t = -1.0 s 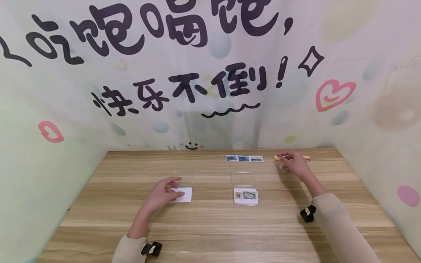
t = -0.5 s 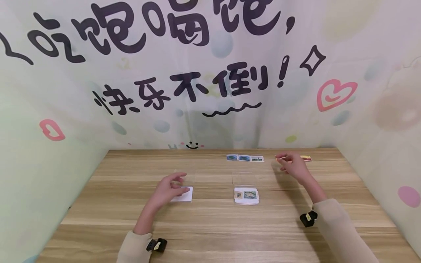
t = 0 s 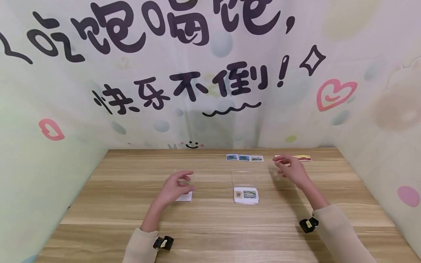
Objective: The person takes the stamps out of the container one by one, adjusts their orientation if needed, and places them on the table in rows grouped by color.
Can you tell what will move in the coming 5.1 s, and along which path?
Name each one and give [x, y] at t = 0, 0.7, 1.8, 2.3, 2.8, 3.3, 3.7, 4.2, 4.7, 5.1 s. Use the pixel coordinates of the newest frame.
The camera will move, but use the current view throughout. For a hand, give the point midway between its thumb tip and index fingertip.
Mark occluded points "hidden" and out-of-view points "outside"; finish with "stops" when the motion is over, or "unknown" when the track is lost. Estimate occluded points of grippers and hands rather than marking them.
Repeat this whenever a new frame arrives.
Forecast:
left hand: [193, 180] [198, 181] [209, 183] [214, 183] [220, 185] [226, 188] [231, 191] [234, 192] stops
right hand: [274, 162] [270, 167] [267, 175] [265, 178] [262, 181] [260, 184] [257, 186] [256, 189] stops

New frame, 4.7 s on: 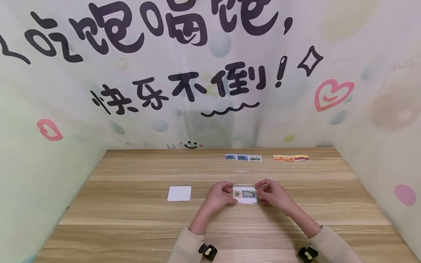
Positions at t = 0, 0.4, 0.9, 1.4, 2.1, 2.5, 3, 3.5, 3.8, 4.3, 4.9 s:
green-gray landscape postage stamp: [249, 194] [249, 194] [248, 194] [249, 193] [249, 192] [250, 192] [250, 189] [250, 185] [249, 183] [249, 180] [248, 177]
right hand: [254, 190] [254, 191] [254, 192] [254, 193] [255, 192] [256, 191] [256, 188] [256, 184] [255, 182] [254, 180] [253, 176]

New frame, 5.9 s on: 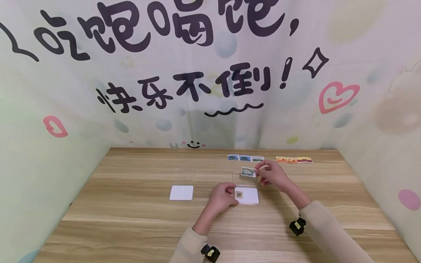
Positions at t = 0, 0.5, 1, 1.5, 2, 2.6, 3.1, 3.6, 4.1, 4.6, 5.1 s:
green-gray landscape postage stamp: [249, 172] [247, 170] [246, 169] [244, 168] [243, 166] [241, 164] [241, 163] [239, 162] [239, 163] stops
right hand: [254, 171] [253, 169] [252, 168] [250, 166] [249, 165] [246, 162] [246, 161] [245, 161] [244, 161] stops

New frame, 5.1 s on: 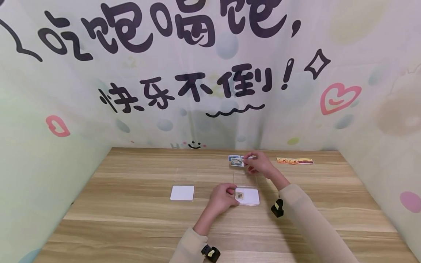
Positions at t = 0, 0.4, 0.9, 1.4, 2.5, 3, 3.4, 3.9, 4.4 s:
green-gray landscape postage stamp: [237, 162] [235, 161] [234, 160] [233, 159] [230, 158] [228, 156] [226, 155] stops
right hand: [243, 160] [241, 160] [240, 159] [238, 158] [235, 155] [233, 154] [232, 153] [230, 154] [228, 154]

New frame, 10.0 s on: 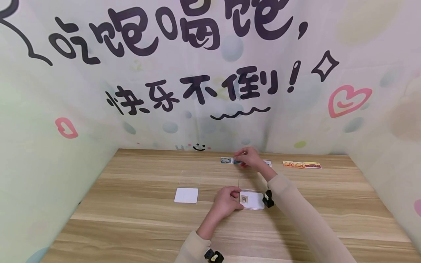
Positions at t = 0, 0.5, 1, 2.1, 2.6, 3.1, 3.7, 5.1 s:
right hand: [234, 158] [235, 159] [236, 159] [238, 162] [239, 165] [241, 167] [244, 169] [246, 180]

